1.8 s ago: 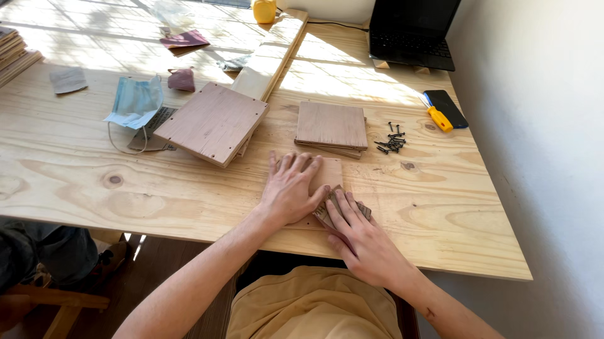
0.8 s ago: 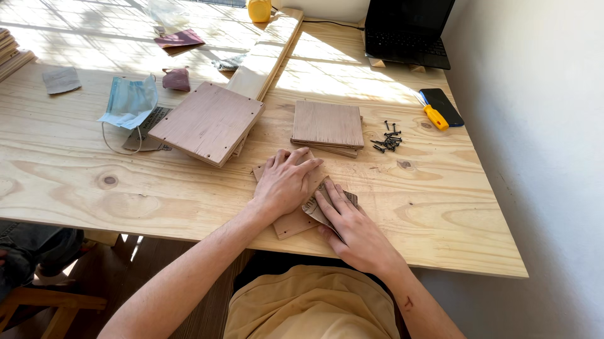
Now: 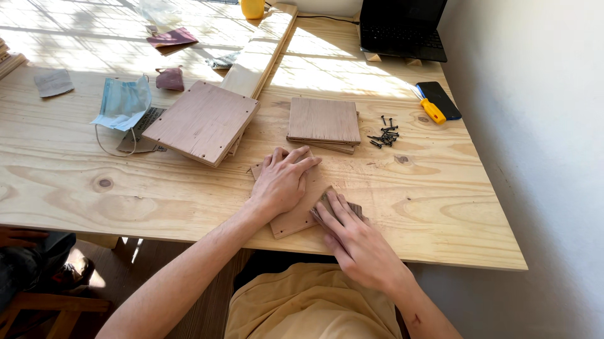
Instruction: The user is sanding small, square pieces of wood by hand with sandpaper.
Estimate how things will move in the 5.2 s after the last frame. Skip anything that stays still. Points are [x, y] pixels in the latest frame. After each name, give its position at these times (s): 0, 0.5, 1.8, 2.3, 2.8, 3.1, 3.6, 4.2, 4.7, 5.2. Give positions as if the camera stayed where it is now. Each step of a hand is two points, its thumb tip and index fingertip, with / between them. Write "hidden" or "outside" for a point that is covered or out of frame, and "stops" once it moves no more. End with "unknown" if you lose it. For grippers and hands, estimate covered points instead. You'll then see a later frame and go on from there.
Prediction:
folded maroon sandpaper with brown printed backing: [335, 214] [333, 207] [335, 205] [341, 219] [332, 216] [330, 226] [339, 222] [341, 222] [341, 226] [333, 207]
left hand: [303, 173]/[321, 160] [301, 172]/[318, 161] [290, 170]/[320, 162] stops
right hand: [326, 235]/[316, 203] [324, 227]/[313, 195] [334, 226]/[314, 198] [335, 244]/[316, 213] [324, 241]/[313, 209] [326, 257]/[313, 206] [331, 242]/[313, 212] [332, 241]/[318, 206] [336, 247]/[319, 212] [326, 225]/[325, 186]

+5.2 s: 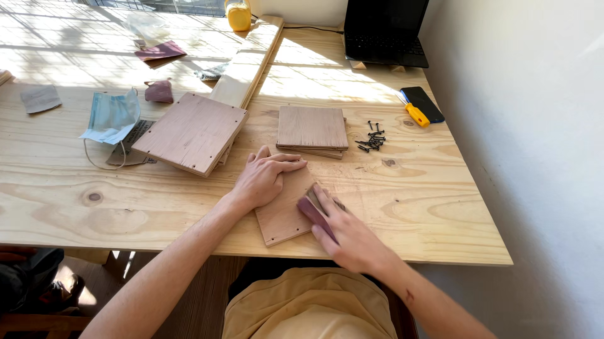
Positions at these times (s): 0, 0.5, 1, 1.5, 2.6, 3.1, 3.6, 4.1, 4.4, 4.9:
folded maroon sandpaper with brown printed backing: [321, 210] [312, 199] [313, 201] [327, 224] [326, 223] [320, 212] [316, 205] [320, 218] [323, 223] [316, 202]
right hand: [314, 228]/[313, 190] [302, 214]/[302, 183] [307, 212]/[301, 187] [315, 241]/[308, 210] [314, 244]/[304, 215] [307, 235]/[302, 202] [305, 224]/[298, 197] [303, 238]/[304, 205] [307, 245]/[303, 211] [303, 223]/[298, 193]

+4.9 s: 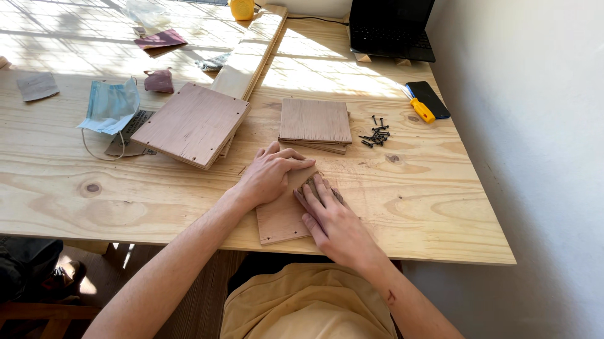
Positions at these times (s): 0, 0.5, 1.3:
small square plywood piece: [289, 200] [288, 200] [304, 202]
folded maroon sandpaper with brown printed backing: [318, 198] [320, 204] [340, 213]
left hand: [278, 173]/[313, 163] [280, 170]/[313, 164] [297, 190]/[311, 171]
right hand: [305, 218]/[301, 188] [313, 228]/[304, 198] [325, 234]/[320, 202]

